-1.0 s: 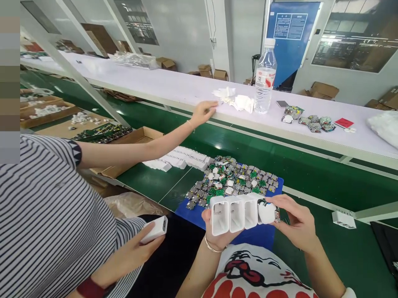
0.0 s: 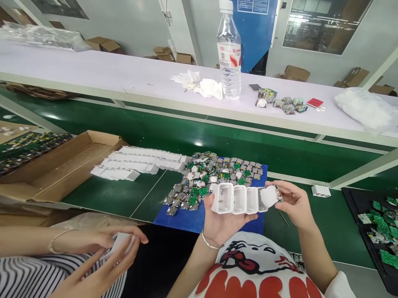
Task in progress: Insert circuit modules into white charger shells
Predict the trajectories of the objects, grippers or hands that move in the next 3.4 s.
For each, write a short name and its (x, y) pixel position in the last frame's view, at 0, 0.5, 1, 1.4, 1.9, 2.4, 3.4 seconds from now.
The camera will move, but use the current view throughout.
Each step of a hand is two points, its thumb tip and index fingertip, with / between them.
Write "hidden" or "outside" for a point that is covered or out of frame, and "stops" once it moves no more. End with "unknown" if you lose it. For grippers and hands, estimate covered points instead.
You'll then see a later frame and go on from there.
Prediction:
circuit module with white pad: (271, 196) (273, 199) (268, 203) (269, 203) (272, 205) (269, 203) (267, 191)
thin metal tool: (283, 219) hidden hidden hidden hidden hidden (276, 207)
left hand: (214, 191)/(240, 188) (214, 190)/(234, 187) (210, 202)/(228, 188) (212, 199)/(234, 187) (221, 193)/(242, 192) (225, 187)/(244, 189) (221, 198)/(237, 183)
right hand: (274, 207)/(273, 183) (275, 213)/(281, 189) (269, 214)/(273, 194) (271, 213)/(273, 192) (284, 196)/(265, 182) (270, 200)/(257, 190) (275, 201)/(275, 205)

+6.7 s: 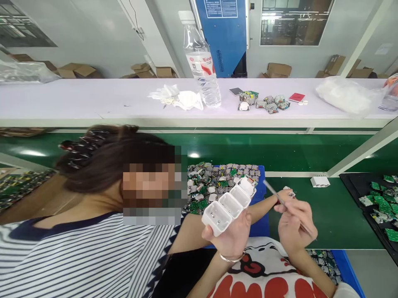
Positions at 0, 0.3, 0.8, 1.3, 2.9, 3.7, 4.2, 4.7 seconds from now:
row of four white charger shells: hidden (230, 205) (254, 207) (269, 217) (188, 255) (187, 246) (187, 251) (203, 241)
circuit module with white pad: hidden (250, 189) (275, 197) (292, 208) (207, 233) (208, 226) hidden hidden
circuit module with white pad: hidden hidden hidden hidden hidden (219, 207) (204, 241) (204, 239)
thin metal tool: (286, 207) (310, 208) (296, 220) (301, 213) (301, 213) (301, 213) (301, 213) hidden
right hand: (296, 215)/(292, 208) (308, 209)/(306, 205) (305, 205)/(298, 198) (296, 196)/(277, 192) (236, 186)/(238, 181) (218, 224)/(216, 198) (219, 246)/(196, 236) (220, 241)/(198, 234)

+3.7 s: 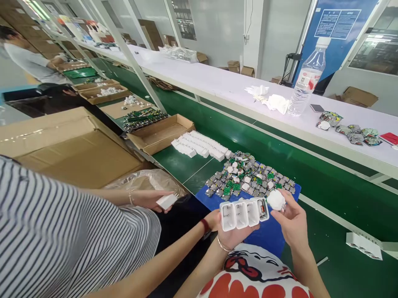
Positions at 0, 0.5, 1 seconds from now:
circuit module with white pad: (275, 199) (261, 218) (262, 217)
left hand: (219, 212)/(242, 204) (223, 213)/(242, 198) (173, 193)/(188, 184)
right hand: (270, 212)/(276, 191) (266, 230)/(263, 211) (268, 227)/(264, 210)

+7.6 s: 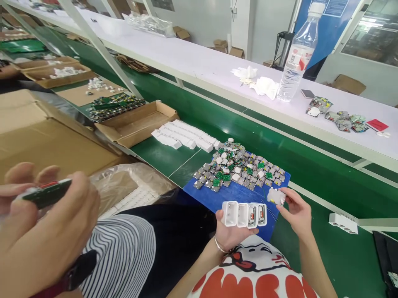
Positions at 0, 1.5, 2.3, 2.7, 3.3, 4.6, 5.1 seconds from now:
row of four white charger shells: (244, 214) (246, 208) (246, 208) (246, 212) (254, 221) hidden hidden
circuit module with white pad: (276, 197) (258, 209) (256, 209) (256, 215) (265, 230) hidden hidden
left hand: (227, 209)/(243, 199) (232, 203)/(254, 200) (231, 202)/(253, 200) (231, 206)/(253, 205) (241, 216)/(258, 211) unknown
right hand: (276, 206)/(278, 192) (261, 216)/(259, 199) (258, 217)/(260, 199) (259, 224)/(257, 205) (269, 240)/(270, 222) (273, 153)/(274, 153) unknown

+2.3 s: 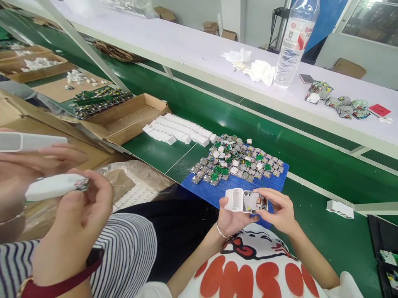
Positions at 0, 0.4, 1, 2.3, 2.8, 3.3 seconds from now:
row of four white charger shells: (244, 201) (244, 205) (253, 214) hidden hidden (244, 182)
circuit module with white pad: (254, 202) (254, 208) (264, 223) hidden hidden (244, 182)
left hand: (229, 196)/(251, 193) (229, 200)/(251, 198) (239, 209)/(257, 204) unknown
right hand: (257, 210)/(258, 193) (258, 217)/(255, 199) (268, 233)/(269, 216) (271, 144)/(272, 144) unknown

